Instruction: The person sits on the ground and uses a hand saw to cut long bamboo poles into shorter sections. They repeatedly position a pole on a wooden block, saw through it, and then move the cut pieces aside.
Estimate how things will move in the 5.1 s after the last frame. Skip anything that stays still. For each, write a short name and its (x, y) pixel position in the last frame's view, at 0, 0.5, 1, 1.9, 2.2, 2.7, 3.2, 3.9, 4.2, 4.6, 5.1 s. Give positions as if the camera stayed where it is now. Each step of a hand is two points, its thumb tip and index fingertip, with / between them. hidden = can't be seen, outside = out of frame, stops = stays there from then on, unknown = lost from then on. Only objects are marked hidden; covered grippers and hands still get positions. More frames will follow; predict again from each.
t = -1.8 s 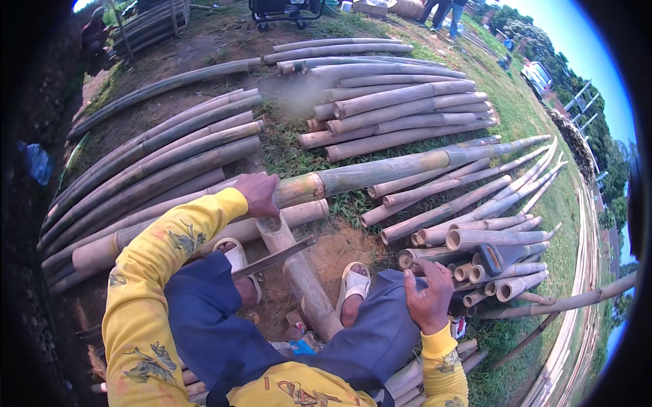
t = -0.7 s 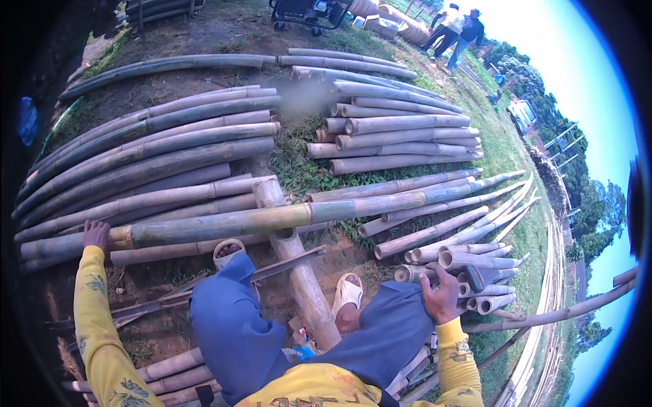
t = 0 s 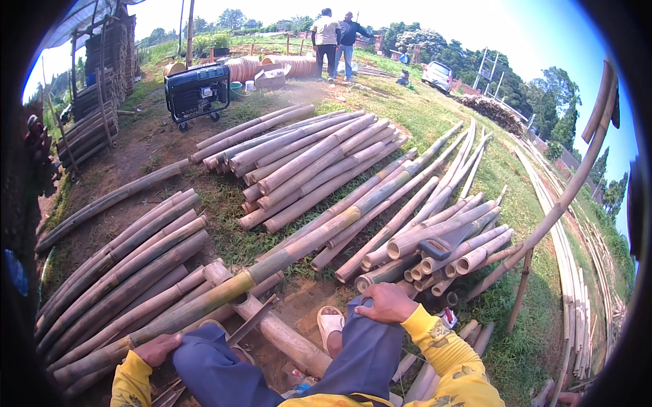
long green bamboo pole: (239, 284) (256, 279) (244, 280) stops
thin bamboo measuring stick: (236, 336) (236, 336) (236, 336) (236, 336) (236, 336) (236, 336) (225, 337) (225, 344) (230, 343) (225, 339) (225, 341)
left hand: (175, 332)/(182, 337) (270, 328)/(266, 301) (222, 274)/(214, 261) (232, 278)/(229, 264) (236, 280)/(230, 266) (219, 246)/(220, 245) (220, 277)/(210, 269) (232, 309)/(215, 285) (237, 304)/(220, 283) (232, 310)/(220, 286) (226, 312)/(219, 288)
right hand: (356, 309)/(365, 300) (359, 300)/(363, 287) (341, 269)/(342, 258) (342, 274)/(343, 262) (343, 274)/(344, 263) (334, 275)/(332, 264) (261, 320)/(252, 309) (243, 337)/(239, 333) (245, 338)/(240, 335) (239, 338)/(236, 335) (238, 338)/(239, 336)

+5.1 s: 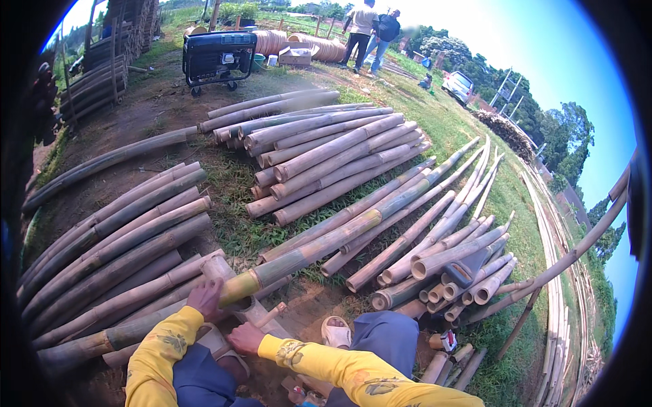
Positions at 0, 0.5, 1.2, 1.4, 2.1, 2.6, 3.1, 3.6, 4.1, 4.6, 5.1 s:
long green bamboo pole: (250, 282) (248, 288) (178, 311) (178, 311) (172, 318) (186, 305) (227, 292) (226, 279) (236, 268) (232, 282) (233, 284)
thin bamboo measuring stick: (222, 351) (213, 357) (133, 374) (114, 360) (92, 345) (135, 324) (146, 319) (169, 299) (163, 296) (159, 307) (154, 315)
hand saw with dark handle: (469, 268) (469, 268) (469, 268) (469, 268) (469, 268) (469, 268) (469, 268) (469, 268) (469, 268) (470, 263) (514, 250)
left hand: (223, 312)/(218, 283) (148, 345)/(141, 320) (140, 378)/(122, 368) (128, 365)/(106, 351) (99, 349)/(85, 337) (146, 332)/(127, 303) (196, 323)/(181, 293) (177, 318)/(166, 287) (174, 314)/(162, 284) (187, 321)/(171, 292) (192, 320)/(177, 292)
right hand: (234, 343)/(236, 340) (235, 351)/(234, 340) (234, 328)/(232, 318) (237, 318)/(234, 309) (201, 317)/(187, 303) (198, 311)/(187, 297) (201, 312)/(183, 294) (469, 297)/(473, 290) (414, 354)/(419, 350) (446, 271)/(451, 267) (520, 293)/(523, 289)

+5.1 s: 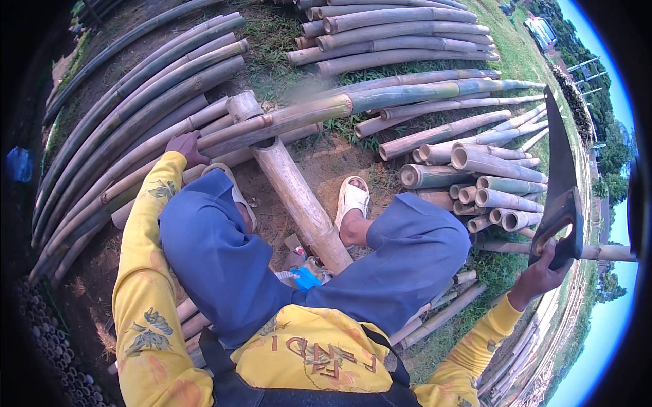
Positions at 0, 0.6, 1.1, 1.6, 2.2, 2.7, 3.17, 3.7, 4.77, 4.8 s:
long green bamboo pole: (260, 128) (253, 133) (249, 136) (249, 138) (253, 134) (253, 134) (221, 141) (226, 141) (248, 137) (247, 137)
thin bamboo measuring stick: (168, 160) (164, 163) (160, 167) (160, 168) (163, 162) (162, 162) (149, 195) (135, 259) stops
hand saw with dark handle: (561, 188) (293, 155) (295, 173) (304, 186) (289, 136) (286, 128) (281, 116) (286, 127) (297, 168) (302, 182)
left hand: (208, 164)/(197, 135) (208, 165)/(197, 138) (208, 164)/(198, 141) (207, 167)/(197, 142) (211, 163)/(202, 138) (213, 162)/(204, 136) (220, 166)/(208, 155) (221, 171)/(213, 151) (247, 155)/(234, 134) (246, 155)/(233, 135)
right hand: (553, 237)/(556, 235) (304, 210)/(312, 210) (301, 227)/(307, 222) (312, 238)/(315, 230) (299, 194)/(305, 191) (300, 186)/(307, 187) (302, 173)/(310, 176) (303, 178)/(311, 177) (313, 229)/(317, 223) (317, 243)/(321, 235)

